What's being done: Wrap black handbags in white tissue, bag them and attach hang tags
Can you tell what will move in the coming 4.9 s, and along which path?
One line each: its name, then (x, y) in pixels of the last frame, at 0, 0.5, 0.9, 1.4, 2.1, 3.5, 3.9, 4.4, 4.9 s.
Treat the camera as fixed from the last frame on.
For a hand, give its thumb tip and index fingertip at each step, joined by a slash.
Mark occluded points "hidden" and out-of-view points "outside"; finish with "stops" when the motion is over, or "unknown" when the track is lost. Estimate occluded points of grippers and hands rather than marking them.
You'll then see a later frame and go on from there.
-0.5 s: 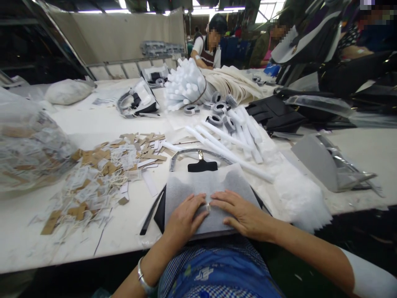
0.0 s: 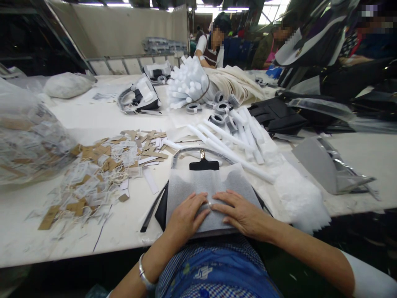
black handbag: (208, 197) (208, 197) (207, 197) (208, 196) (206, 179) (205, 190) (207, 195) (210, 199) (208, 199)
white tissue sheet: (209, 199) (209, 198) (209, 197) (209, 198) (207, 183) (207, 193) (212, 197) (215, 205) (211, 206)
left hand: (207, 211)/(208, 202) (207, 211)/(209, 202) (207, 212)/(209, 206) (206, 229)/(207, 205) (189, 192)/(197, 187) (195, 184)/(196, 179) (208, 201)/(208, 185) (208, 218)/(211, 196) (208, 228)/(211, 199)
right hand: (223, 220)/(211, 207) (222, 218)/(210, 204) (223, 219)/(211, 205) (224, 223)/(211, 201) (230, 190)/(218, 182) (220, 179)/(212, 175) (220, 179)/(211, 174) (215, 183)/(208, 172) (218, 206)/(208, 186)

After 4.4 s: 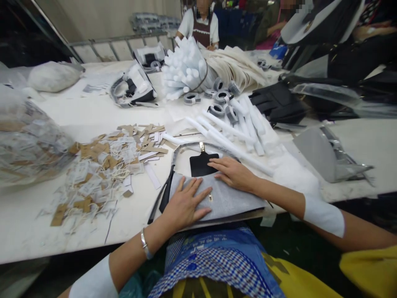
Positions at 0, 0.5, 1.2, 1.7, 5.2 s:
black handbag: (211, 192) (209, 194) (211, 193) (210, 198) (195, 212)
white tissue sheet: (216, 199) (213, 199) (217, 197) (217, 207) (188, 212)
left hand: (209, 210)/(212, 190) (209, 220)/(212, 193) stops
right hand: (216, 177)/(209, 167) (219, 199)/(209, 180) (200, 157)/(199, 154) (220, 198)/(208, 198) (193, 209)/(189, 192)

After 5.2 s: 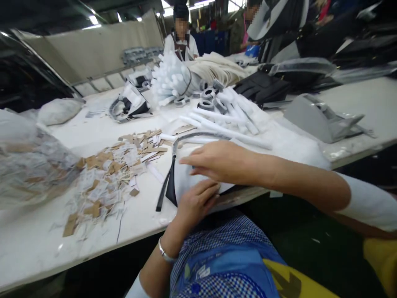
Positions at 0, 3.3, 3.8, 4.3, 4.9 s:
black handbag: (195, 180) hidden (210, 170) (208, 173) (208, 175)
white tissue sheet: (189, 182) hidden (210, 172) (209, 175) (207, 177)
white rectangular foam pad: hidden (226, 70) (210, 138) (242, 100) (208, 172)
right hand: (192, 176)/(187, 166) (232, 31)/(228, 35) (214, 140)/(207, 125) (258, 96)/(248, 91) (218, 185)/(206, 165)

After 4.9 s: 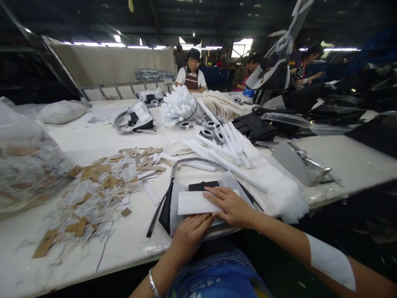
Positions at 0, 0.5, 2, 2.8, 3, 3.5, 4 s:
thin translucent wrapping strip: hidden hidden (253, 158) (225, 234) (229, 233) (234, 227) (251, 217)
left hand: (207, 227)/(216, 216) (205, 227)/(214, 219) (205, 219)/(217, 204) (212, 227)/(218, 203) (208, 221)/(219, 206) (218, 219)/(221, 205) (214, 218)/(225, 206)
right hand: (213, 217)/(204, 195) (217, 220)/(205, 205) (268, 185)/(268, 174) (231, 227)/(222, 220) (238, 226)/(229, 216) (238, 214)/(228, 206) (259, 225)/(257, 210)

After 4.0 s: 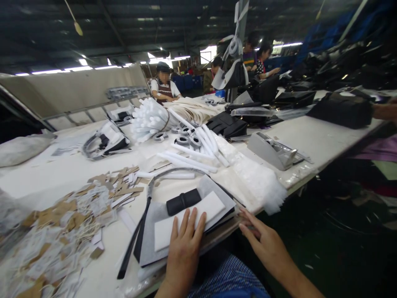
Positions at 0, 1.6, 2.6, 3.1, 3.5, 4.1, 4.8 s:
black handbag: (187, 217) (169, 209) (171, 207) (167, 210) (169, 211) (162, 202) (156, 196)
white tissue sheet: (187, 220) (170, 211) (172, 208) (168, 212) (169, 213) (161, 203) (156, 195)
white rectangular foam pad: (189, 220) (172, 210) (176, 209) (171, 211) (172, 211) (162, 198) (155, 191)
thin translucent wrapping strip: (233, 219) (213, 202) (158, 136) (166, 173) (192, 196) (218, 203) (209, 201)
left hand: (195, 232)/(205, 214) (180, 221)/(186, 206) (187, 211)/(189, 204) (179, 221)/(187, 207) (179, 220)/(187, 206) (169, 212)/(175, 191) (166, 203)/(167, 183)
right hand: (241, 226)/(238, 209) (206, 196)/(215, 205) (153, 117)/(155, 122) (187, 188)/(181, 189) (210, 216)/(195, 219) (224, 234)/(213, 236) (206, 232)/(202, 208)

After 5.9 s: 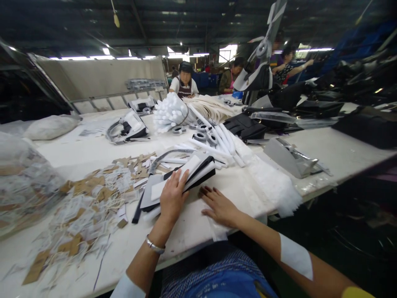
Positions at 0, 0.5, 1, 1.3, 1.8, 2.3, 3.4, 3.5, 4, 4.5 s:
black handbag: (177, 182) (190, 195) (191, 195) (192, 195) (185, 197) stops
white tissue sheet: (176, 182) (190, 196) (191, 197) (192, 197) (185, 198) stops
white rectangular foam pad: (176, 177) (192, 194) (193, 195) (193, 196) (186, 198) stops
thin translucent wrapping strip: (214, 215) (215, 225) (216, 219) (203, 170) (203, 172) (204, 180) (205, 188) (205, 188) (207, 192) (208, 193)
left hand: (184, 189)/(187, 171) (197, 203)/(206, 192) unknown
right hand: (202, 213)/(199, 196) (217, 210)/(212, 212) (195, 169)/(199, 167) (195, 168)/(197, 166) (194, 164)/(194, 161) (210, 189)/(201, 188) (212, 197)/(205, 197) (204, 187)/(200, 188) (198, 184)/(199, 184) (223, 218)/(215, 211)

